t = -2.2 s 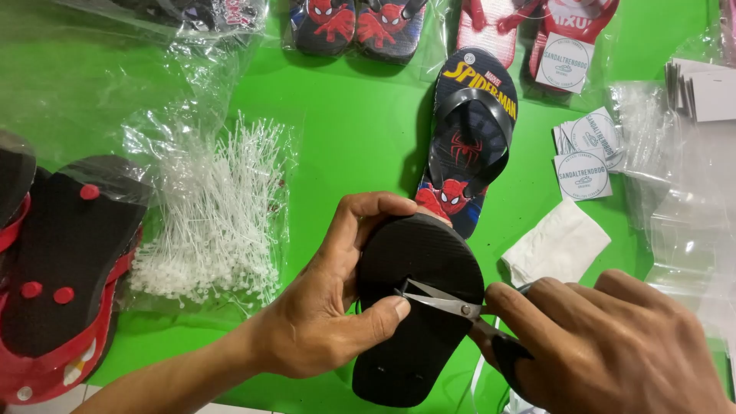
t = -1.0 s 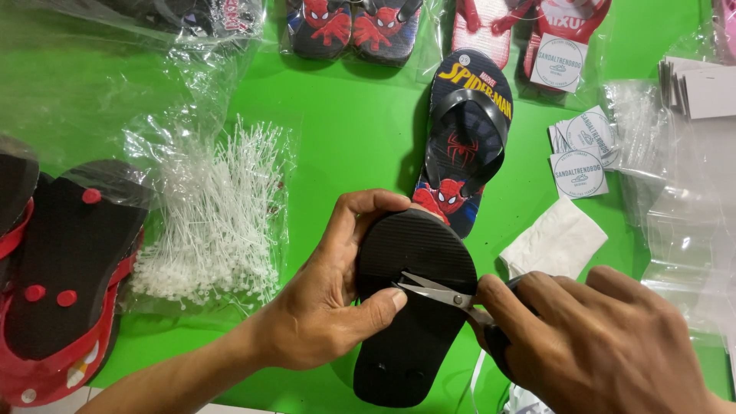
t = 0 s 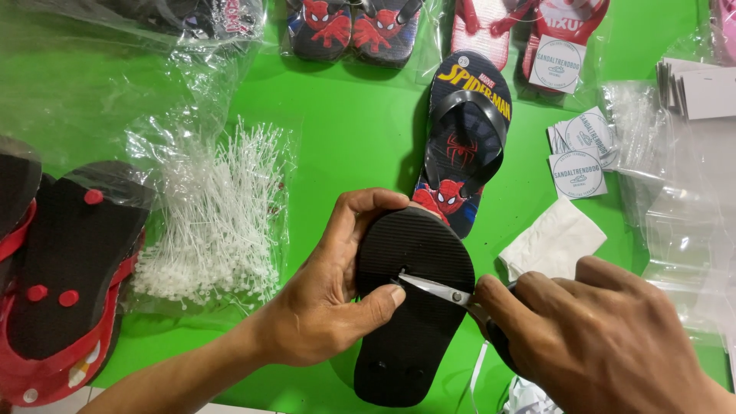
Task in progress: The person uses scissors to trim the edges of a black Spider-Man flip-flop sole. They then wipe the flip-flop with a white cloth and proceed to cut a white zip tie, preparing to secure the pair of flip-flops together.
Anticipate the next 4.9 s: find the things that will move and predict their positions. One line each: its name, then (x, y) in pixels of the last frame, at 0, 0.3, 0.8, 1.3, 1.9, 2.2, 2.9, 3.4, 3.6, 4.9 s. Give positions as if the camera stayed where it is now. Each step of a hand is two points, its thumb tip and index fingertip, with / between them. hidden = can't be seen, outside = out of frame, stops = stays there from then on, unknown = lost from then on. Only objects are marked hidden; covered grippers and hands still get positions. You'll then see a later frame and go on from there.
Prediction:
black Spider-Man flip-flop: (409, 307) (405, 287) (386, 226) (413, 234) (421, 228) (427, 224) (427, 219) (425, 220) (418, 220) (390, 227)
black-handled scissors: (469, 304) (494, 281) (502, 281) (561, 246) (569, 234) (570, 229) (588, 227) (585, 263) (567, 267) (529, 283)
left hand: (400, 291)/(405, 210) (386, 266)/(383, 186) (338, 184)/(311, 131) (360, 195)/(345, 154) (358, 202)/(332, 141) (392, 257)/(341, 144) (358, 206)/(333, 174) (347, 199)/(336, 178) (351, 213)/(358, 188) (344, 205)/(342, 193)
right hand: (491, 308)/(490, 294) (474, 301)/(489, 277) (466, 309)/(457, 257) (515, 267)/(510, 242) (531, 246)/(522, 235) (535, 242)/(520, 229) (557, 233)/(533, 210) (533, 264)/(545, 239) (522, 267)/(538, 238) (506, 289)/(537, 277)

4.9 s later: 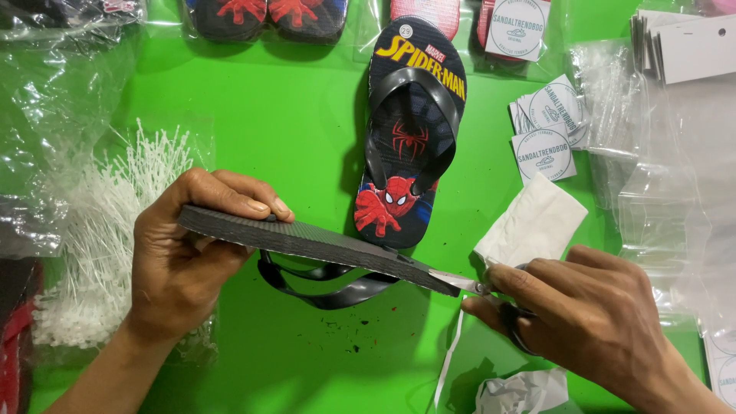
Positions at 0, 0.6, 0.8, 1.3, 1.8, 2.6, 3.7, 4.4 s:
black-handled scissors: (489, 293) (487, 302) (486, 301) (484, 301) (484, 301) (479, 299) (471, 294) (469, 291)
right hand: (465, 301)/(497, 286) (463, 310)/(493, 290) (465, 308)/(495, 293) (460, 315)/(489, 291) (460, 314)/(490, 292) (463, 308)/(481, 283) (462, 303)/(478, 285) (464, 301)/(479, 287)

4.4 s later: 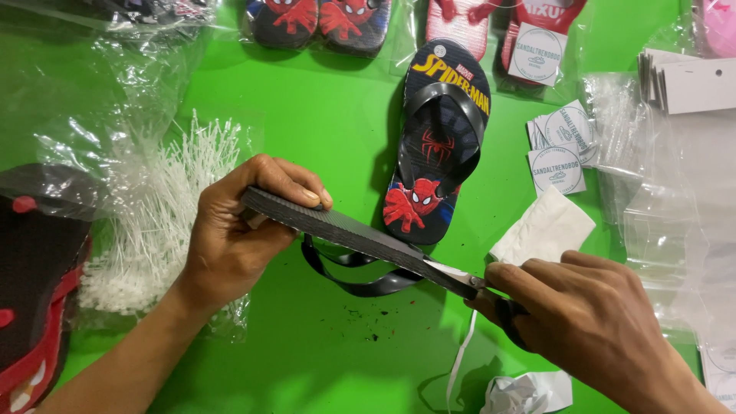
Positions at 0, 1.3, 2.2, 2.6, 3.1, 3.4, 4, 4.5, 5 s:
black Spider-Man flip-flop: (359, 243) (354, 231) (356, 232) (366, 241) (375, 288) (371, 292) (373, 294) (371, 293) (313, 356)
black-handled scissors: (485, 289) (503, 297) (505, 291) (521, 277) (458, 286) (453, 294) (449, 296) (447, 297) (373, 306)
left hand: (305, 224)/(303, 206) (300, 203)/(302, 193) (297, 208)/(296, 194) (298, 210)/(298, 201) (313, 238)/(312, 228) (312, 238)/(310, 230) (320, 239)/(315, 231) (320, 239)/(315, 231) (350, 244)/(395, 254)
right hand: (480, 298)/(494, 285) (482, 303)/(507, 292) (485, 306)/(508, 287) (498, 307)/(512, 257) (452, 310)/(448, 277) (458, 310)/(444, 284) (481, 304)/(453, 290) (469, 298)/(451, 289) (373, 296)/(327, 272)

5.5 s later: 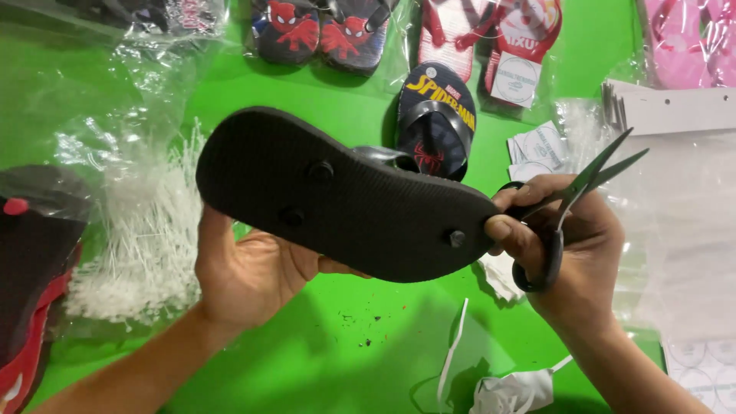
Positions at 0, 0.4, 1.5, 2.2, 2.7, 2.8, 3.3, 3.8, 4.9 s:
black Spider-Man flip-flop: (345, 201) (332, 198) (336, 241) (336, 243) (337, 243) (337, 243) (340, 244) (338, 243) (344, 248)
black-handled scissors: (561, 209) (508, 269) (488, 300) (488, 307) (488, 308) (488, 308) (487, 312) stops
left hand: (218, 194)/(343, 178) (347, 251)/(346, 227) (349, 261)/(342, 246) (350, 259)/(337, 245) (352, 259)/(338, 245) (352, 261)/(338, 244) stops
right hand: (493, 228)/(522, 203) (463, 284)/(484, 243) (459, 310)/(489, 290) (461, 314)/(491, 298) (466, 308)/(493, 302) (465, 306)/(492, 302) (464, 317)/(492, 304) stops

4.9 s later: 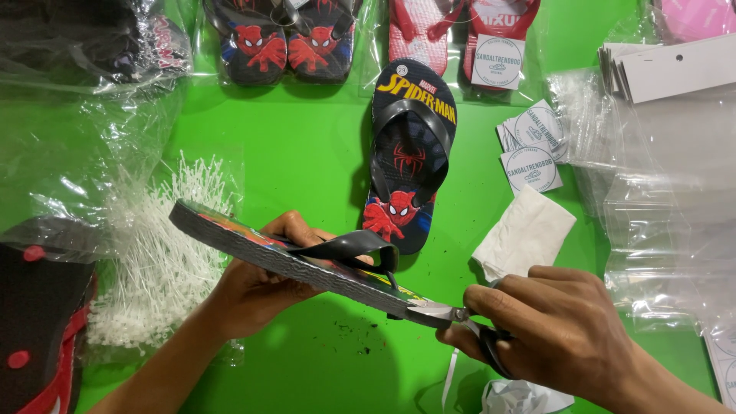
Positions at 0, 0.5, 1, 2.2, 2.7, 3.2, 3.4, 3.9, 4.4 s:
black Spider-Man flip-flop: (313, 266) (313, 268) (312, 267) (320, 221) (320, 220) (325, 223) (328, 223) (329, 223) (336, 225)
black-handled scissors: (470, 320) (469, 321) (467, 322) (482, 277) (488, 278) stops
left hand: (323, 283)/(309, 265) (324, 282)/(315, 269) (322, 280)/(310, 267) (330, 272)/(337, 247) (333, 272)/(337, 240) (337, 276)/(345, 257) (338, 277)/(343, 253) (337, 275)/(345, 258) (336, 278)/(342, 260)
right hand: (445, 328)/(474, 310) (438, 342)/(470, 313) (439, 335)/(472, 313) (454, 307)/(478, 270) (461, 302)/(487, 276) (454, 299)/(483, 273) (454, 296)/(485, 273) (468, 291)/(477, 271) (481, 285)/(477, 266)

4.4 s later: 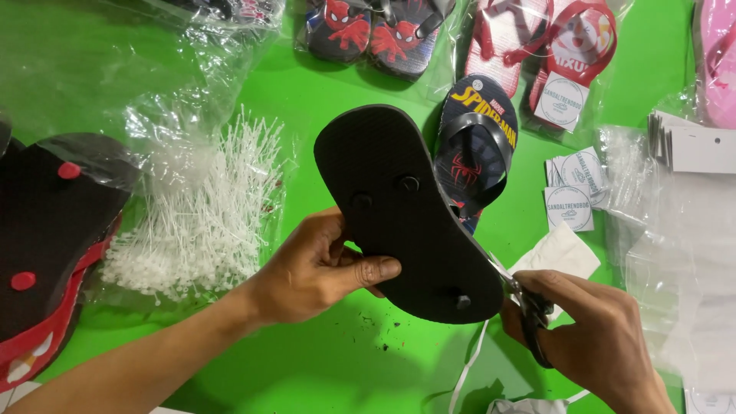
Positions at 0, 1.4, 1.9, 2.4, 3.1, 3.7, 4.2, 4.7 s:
black Spider-Man flip-flop: (405, 219) (407, 231) (430, 264) (426, 283) (421, 289) (419, 290) (424, 296) (427, 297)
black-handled scissors: (522, 299) (516, 320) (559, 307) (531, 320) (524, 334) (525, 338) (519, 343) (520, 343)
left hand: (397, 271)/(401, 255) (385, 243)/(397, 246) (412, 286)/(379, 195) (406, 280)/(364, 255) (400, 285)/(355, 250) (399, 286)/(357, 252) (403, 289)/(359, 255) (406, 290)/(362, 256)
right hand: (510, 307)/(513, 288) (491, 297)/(501, 285) (504, 313)/(515, 290) (488, 348)/(507, 288) (486, 344)/(516, 315) (494, 339)/(525, 332) (480, 360)/(517, 336) (480, 359)/(519, 338)

